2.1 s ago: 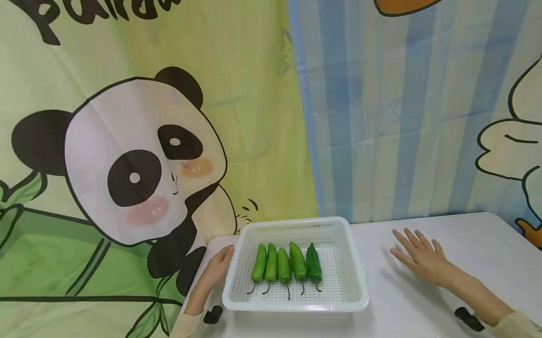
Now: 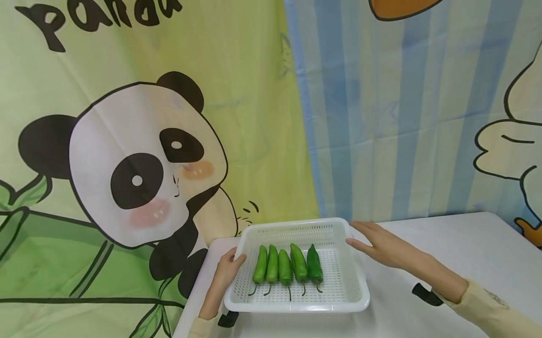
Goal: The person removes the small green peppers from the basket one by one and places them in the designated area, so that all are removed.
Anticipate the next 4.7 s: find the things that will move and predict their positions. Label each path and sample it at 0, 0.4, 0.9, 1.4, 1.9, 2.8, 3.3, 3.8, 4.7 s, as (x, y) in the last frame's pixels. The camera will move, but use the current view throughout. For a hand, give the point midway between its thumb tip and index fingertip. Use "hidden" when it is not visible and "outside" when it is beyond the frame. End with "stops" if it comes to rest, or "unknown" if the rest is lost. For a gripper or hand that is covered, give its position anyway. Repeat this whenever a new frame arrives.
right hand: (348, 233) (340, 232) (329, 234) (318, 241) (312, 248) (307, 255) (309, 259) (310, 259) (308, 254)

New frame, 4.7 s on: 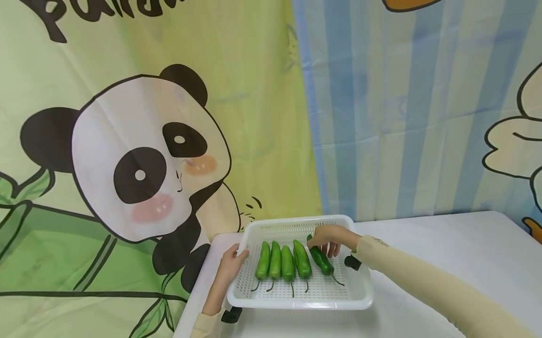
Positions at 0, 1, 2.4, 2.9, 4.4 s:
dark green pepper: (320, 258) (319, 248) (349, 238) (368, 237) (382, 259)
right hand: (311, 252) (311, 238) (341, 228) (361, 226) (378, 248)

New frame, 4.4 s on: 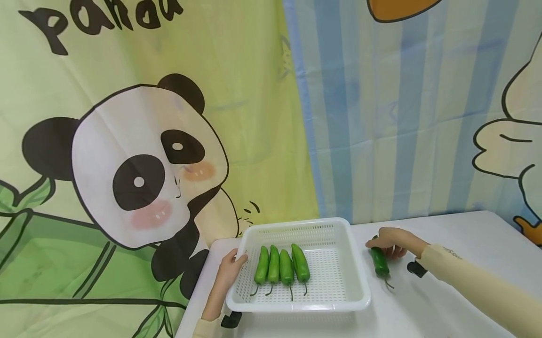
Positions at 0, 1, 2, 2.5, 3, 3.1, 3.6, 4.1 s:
right hand: (375, 249) (372, 248) (358, 235) (347, 231) (333, 232) (330, 233) (308, 238) (300, 252)

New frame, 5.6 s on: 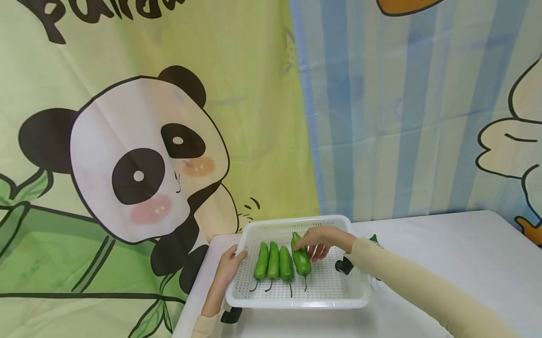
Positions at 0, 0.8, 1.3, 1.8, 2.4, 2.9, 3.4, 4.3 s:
light green pepper: (301, 255) (320, 242) (338, 244) (360, 248) (386, 249) (395, 256) (394, 257) (391, 255)
right hand: (296, 254) (316, 239) (334, 239) (358, 245) (382, 244) (390, 250) stops

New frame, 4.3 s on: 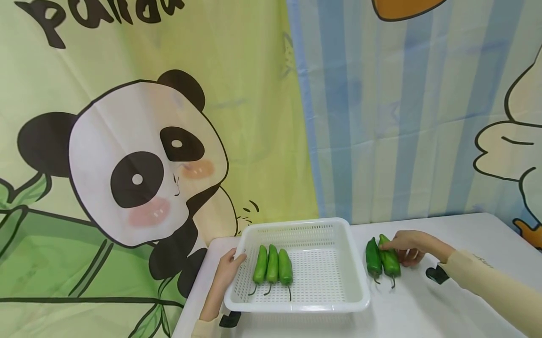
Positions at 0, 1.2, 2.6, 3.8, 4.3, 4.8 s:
right hand: (388, 252) (389, 229) (334, 221) (291, 255) (284, 264) (279, 267)

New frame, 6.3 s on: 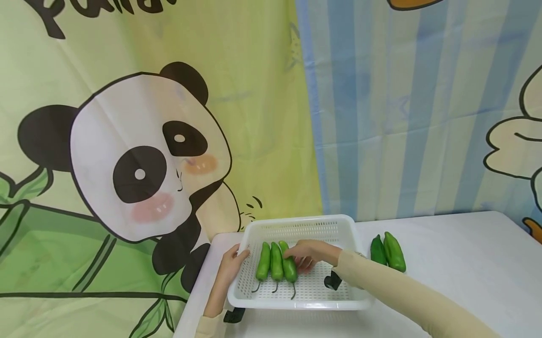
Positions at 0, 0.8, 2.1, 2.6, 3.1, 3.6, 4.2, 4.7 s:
light green pepper: (289, 263) (292, 256) (328, 246) (357, 242) (389, 242) (410, 248) (412, 257) (411, 257)
right hand: (286, 262) (289, 256) (326, 244) (353, 240) (386, 241) (410, 247) stops

